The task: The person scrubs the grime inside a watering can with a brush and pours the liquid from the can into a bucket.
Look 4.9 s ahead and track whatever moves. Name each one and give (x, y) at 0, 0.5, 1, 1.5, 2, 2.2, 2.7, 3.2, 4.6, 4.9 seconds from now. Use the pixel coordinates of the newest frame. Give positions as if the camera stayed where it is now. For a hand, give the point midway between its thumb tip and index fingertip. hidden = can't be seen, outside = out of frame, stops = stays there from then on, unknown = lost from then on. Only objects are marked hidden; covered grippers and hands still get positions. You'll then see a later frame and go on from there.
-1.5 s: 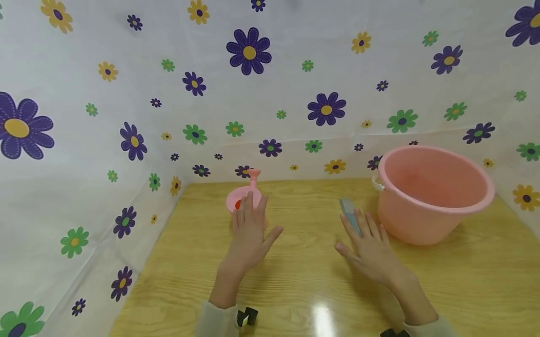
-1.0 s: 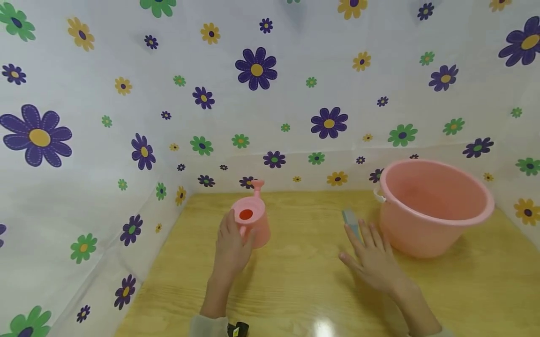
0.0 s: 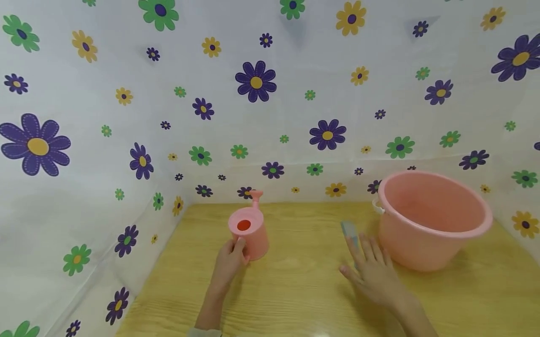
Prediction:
left hand: (239, 237) (239, 239) (239, 238) (239, 238) (242, 240) (242, 242) (245, 240) (245, 239) (250, 233) (249, 232)
right hand: (331, 244) (334, 247) (341, 251) (345, 260) (344, 262) (343, 262) (343, 262) (344, 262) (347, 253) (347, 254)

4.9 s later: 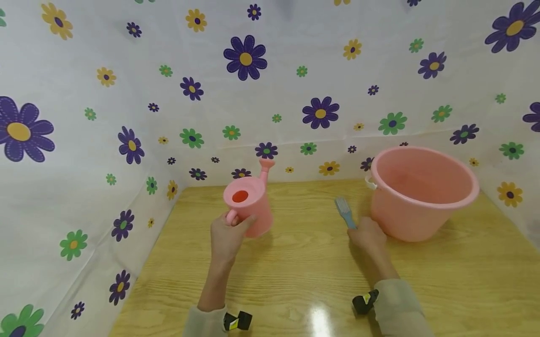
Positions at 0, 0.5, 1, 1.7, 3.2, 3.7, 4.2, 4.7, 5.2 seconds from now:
pink watering can: (249, 204) (251, 205) (257, 207) (258, 206) (267, 208) (275, 212) (287, 214) (293, 216) (298, 218)
blue scrub brush: (348, 218) (348, 219) (348, 220) (342, 215) (338, 211) (346, 200) (329, 206) (323, 214) (326, 212)
left hand: (245, 212) (247, 212) (252, 216) (252, 216) (259, 219) (264, 226) (277, 226) (281, 227) (286, 229)
right hand: (341, 230) (342, 232) (342, 231) (337, 225) (336, 211) (346, 203) (334, 208) (326, 212) (329, 209)

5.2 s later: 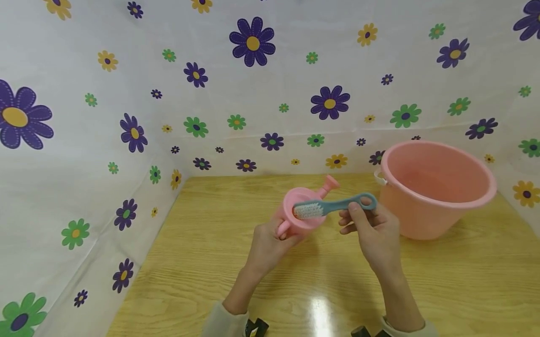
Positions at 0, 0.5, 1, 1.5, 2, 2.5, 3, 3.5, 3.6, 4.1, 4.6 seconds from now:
blue scrub brush: (333, 207) (334, 205) (334, 205) (331, 207) (327, 210) (324, 210) (327, 210) (318, 216) (316, 216) (319, 215) (313, 217)
left hand: (290, 223) (292, 231) (293, 227) (296, 230) (296, 230) (292, 230) stops
right hand: (336, 204) (334, 200) (331, 201) (326, 201) (322, 203) (322, 198) (326, 203) (314, 209) (310, 211) (316, 204) (306, 209)

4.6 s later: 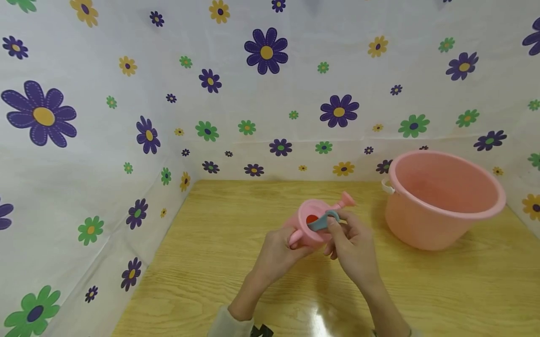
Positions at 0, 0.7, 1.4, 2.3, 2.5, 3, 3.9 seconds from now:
right hand: (314, 215) (323, 210) (309, 215) (312, 213) (310, 215) (324, 207) (318, 210)

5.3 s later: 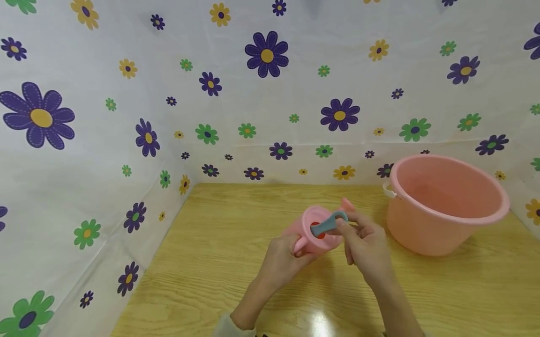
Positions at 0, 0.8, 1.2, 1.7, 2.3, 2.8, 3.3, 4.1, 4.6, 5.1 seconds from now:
pink watering can: (316, 230) (311, 228) (313, 225) (313, 214) (315, 217) (313, 221) (313, 219) (312, 222) stops
left hand: (299, 249) (296, 248) (298, 245) (299, 235) (299, 237) (300, 242) (297, 240) (297, 243) stops
right hand: (322, 215) (322, 218) (321, 218) (318, 214) (327, 214) (317, 214) (334, 207) (329, 209) (320, 214) (326, 213)

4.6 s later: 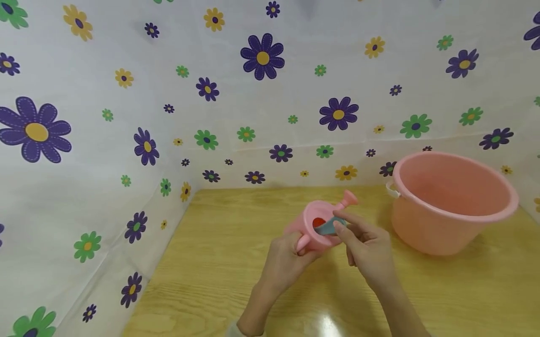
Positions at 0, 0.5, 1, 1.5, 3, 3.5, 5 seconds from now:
left hand: (303, 247) (304, 248) (305, 247) (307, 247) (312, 239) (311, 243) (312, 247)
right hand: (324, 216) (330, 214) (337, 208) (322, 217) (315, 232) (320, 228) (323, 224)

